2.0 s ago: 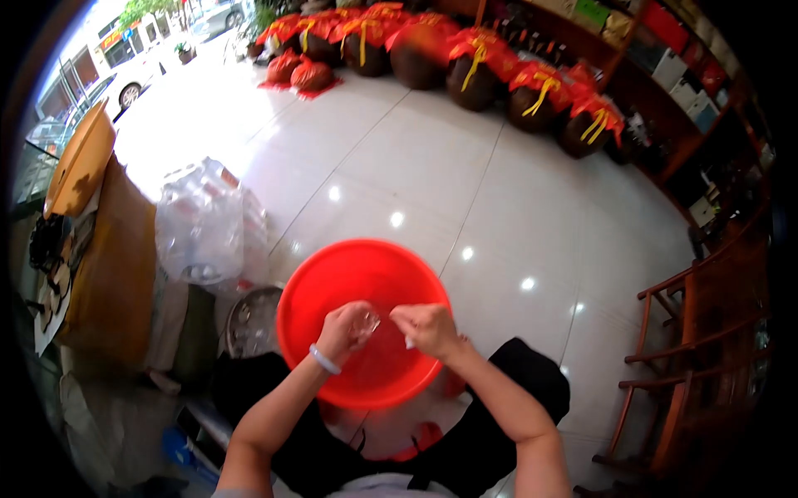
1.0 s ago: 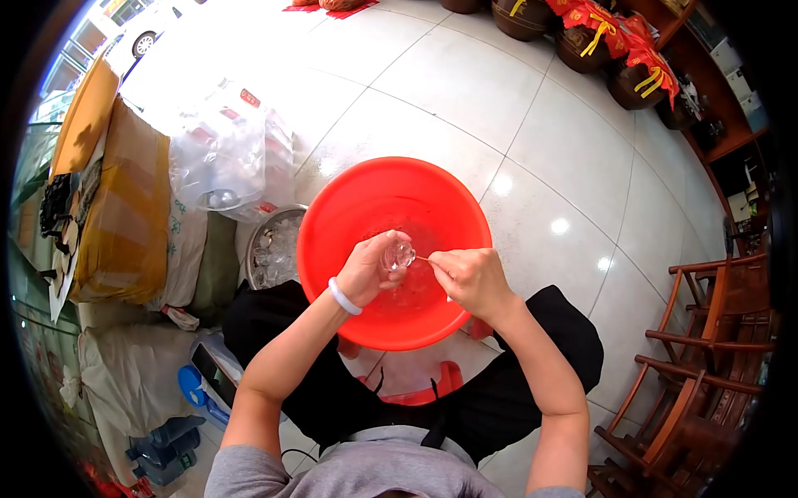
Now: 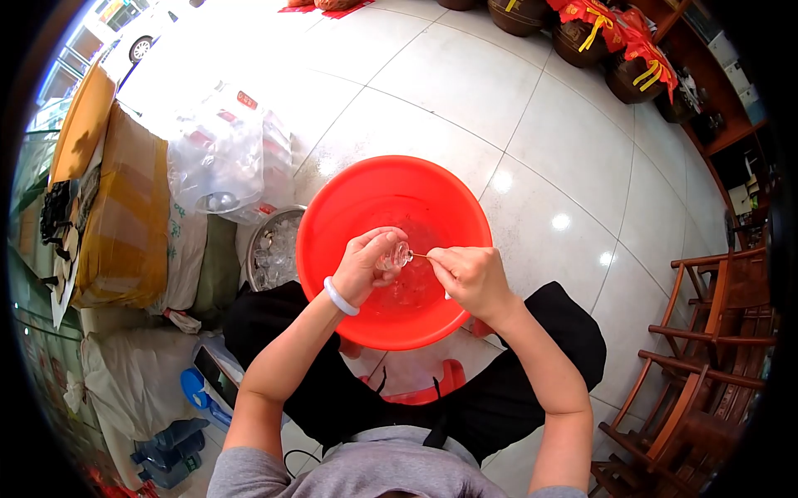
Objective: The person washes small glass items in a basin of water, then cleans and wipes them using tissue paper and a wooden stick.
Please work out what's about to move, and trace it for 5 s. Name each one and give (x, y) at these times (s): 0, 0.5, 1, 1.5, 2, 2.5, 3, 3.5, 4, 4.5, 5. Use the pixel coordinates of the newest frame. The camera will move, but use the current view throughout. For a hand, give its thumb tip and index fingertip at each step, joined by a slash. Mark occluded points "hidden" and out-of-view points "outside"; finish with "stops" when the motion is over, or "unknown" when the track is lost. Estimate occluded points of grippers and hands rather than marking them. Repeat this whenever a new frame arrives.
small clear shot glass: (397, 255) (400, 255) (404, 254) (395, 240) (395, 231) (397, 249) (397, 248) (396, 248) (398, 242) (399, 237) (401, 231)
thin wooden stick: (420, 255) (420, 253) (422, 254) (433, 238) (444, 239) (443, 234) stops
white tissue paper: (448, 295) (445, 288) (447, 292) (457, 274) (455, 273) stops
left hand: (391, 234)/(403, 239) (391, 236)/(405, 232) (391, 235)/(412, 244) (401, 233)/(400, 229) (402, 241)/(397, 235) (400, 243)/(400, 251) (399, 266)/(399, 250) (397, 249)/(394, 247) (371, 265)/(364, 258) (385, 256)/(382, 254) (401, 235)/(402, 238)
right hand: (438, 261)/(435, 258) (434, 260)/(429, 255) (430, 259)/(423, 259) (445, 246)/(443, 249) (449, 246)/(454, 249) stops

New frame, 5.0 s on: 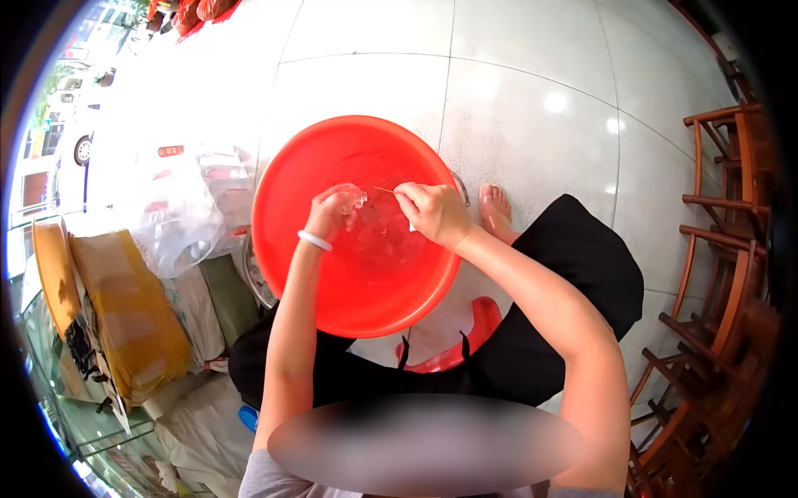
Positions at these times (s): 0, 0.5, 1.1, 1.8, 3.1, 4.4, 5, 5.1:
small clear shot glass: (352, 202) (359, 209) (368, 218) (341, 242) (313, 240) (330, 236) (337, 234) (339, 237)
thin wooden stick: (385, 190) (387, 188) (387, 186) (359, 237) (368, 210) (346, 236) (352, 237) (356, 235)
white tissue paper: (413, 227) (413, 225) (416, 224) (399, 267) (374, 245) (348, 244) (353, 238) (356, 240)
left hand: (352, 207)/(358, 207) (347, 230)/(344, 228) (361, 209)/(375, 221) (329, 219)/(362, 241) (293, 220)/(327, 232) (315, 215)/(341, 226) (321, 216)/(345, 222) (327, 219)/(347, 223)
right hand: (401, 199)/(403, 199) (402, 197)/(403, 196) (403, 195)/(403, 192) (375, 244)/(374, 238) (386, 214)/(384, 218) (377, 243)/(366, 232) stops

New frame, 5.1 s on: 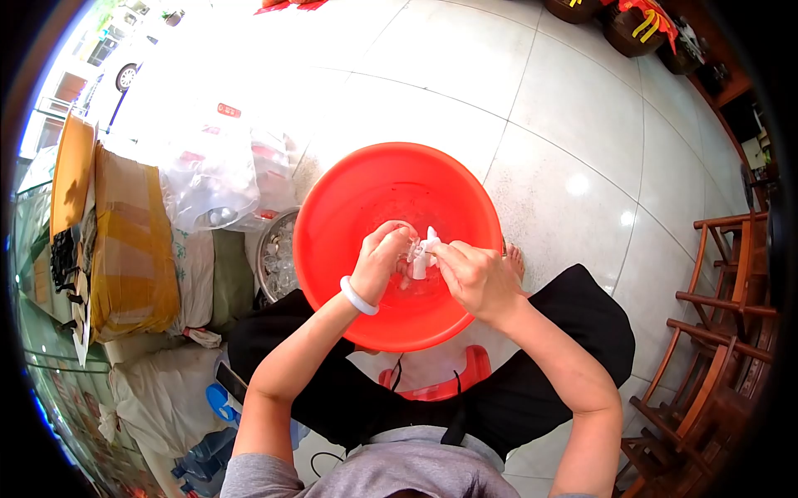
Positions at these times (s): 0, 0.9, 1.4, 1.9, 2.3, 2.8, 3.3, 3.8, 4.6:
small clear shot glass: (407, 248) (406, 246) (417, 237) (412, 252) (420, 239) stops
thin wooden stick: (426, 250) (428, 251) (444, 237) stops
white tissue paper: (425, 254) (427, 260) (442, 245) (436, 261) (451, 240) (448, 243) (450, 241) (451, 239) (444, 250)
left hand: (402, 228)/(416, 238) (405, 238)/(414, 230) (419, 253)/(420, 213) (409, 247)/(427, 238) (412, 245)/(422, 213) (420, 262)/(424, 217) (418, 253)/(422, 209) (410, 245)/(416, 203) (415, 258)/(425, 221)
right hand: (443, 261)/(438, 250) (441, 261)/(430, 252) (456, 237)/(440, 243) (452, 256)/(439, 247) (460, 239)/(444, 234) (462, 237)/(445, 237) stops

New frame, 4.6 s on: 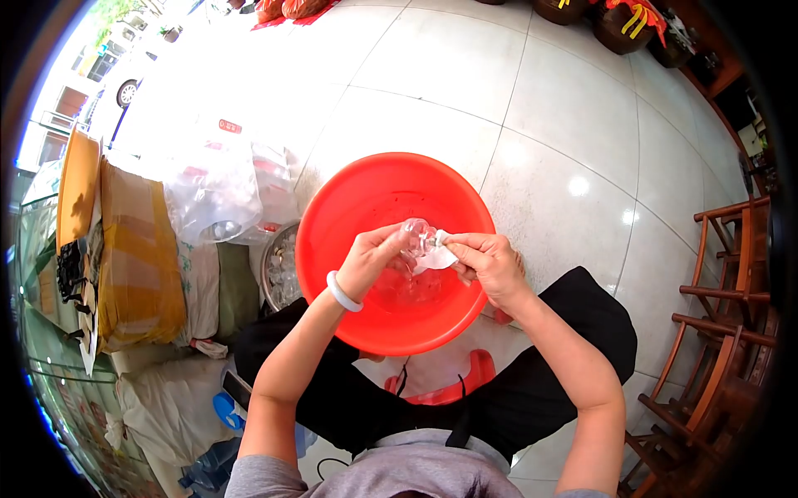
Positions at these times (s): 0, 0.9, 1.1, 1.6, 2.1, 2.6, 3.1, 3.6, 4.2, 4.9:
white tissue paper: (438, 253) (438, 248) (439, 249) (446, 264) (450, 249) (449, 243) (440, 236) (439, 233) (439, 244) (444, 234)
left hand: (410, 261)/(419, 225) (412, 242)/(412, 203) (417, 257)/(417, 212) (421, 259)/(421, 221) (402, 251)/(412, 219) (406, 252)/(426, 227) (400, 242)/(414, 219) (403, 247)/(416, 217) (409, 255)/(418, 221) (420, 267)/(423, 221)
right hand: (453, 244)/(440, 244) (451, 246)/(437, 247) (450, 247)/(438, 249) (459, 244)/(452, 244) (464, 233)/(454, 235) (463, 232)/(454, 230) (460, 244)/(455, 235) (464, 245)/(457, 241) (459, 258)/(452, 250) (458, 248)/(447, 254)

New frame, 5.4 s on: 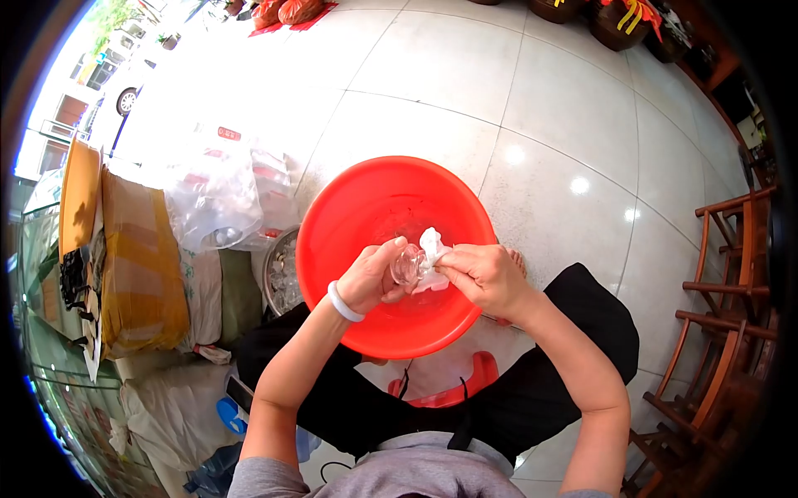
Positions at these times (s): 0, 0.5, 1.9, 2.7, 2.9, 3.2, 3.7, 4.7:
small clear shot glass: (409, 264) (417, 259) (421, 251) (420, 255) (417, 256) (419, 250) stops
white tissue paper: (431, 259) (436, 263) (445, 246) (443, 235) (439, 244) (443, 234) stops
left hand: (403, 243)/(420, 267) (416, 263)/(424, 250) (415, 267)/(421, 234) (417, 278)/(424, 227) (411, 268)/(422, 230) (419, 271)/(418, 225) (412, 259)/(416, 224) (406, 241)/(416, 218)
right hand: (445, 272)/(439, 268) (446, 265)/(440, 274) (456, 251)/(446, 262) (452, 251)/(440, 251) stops

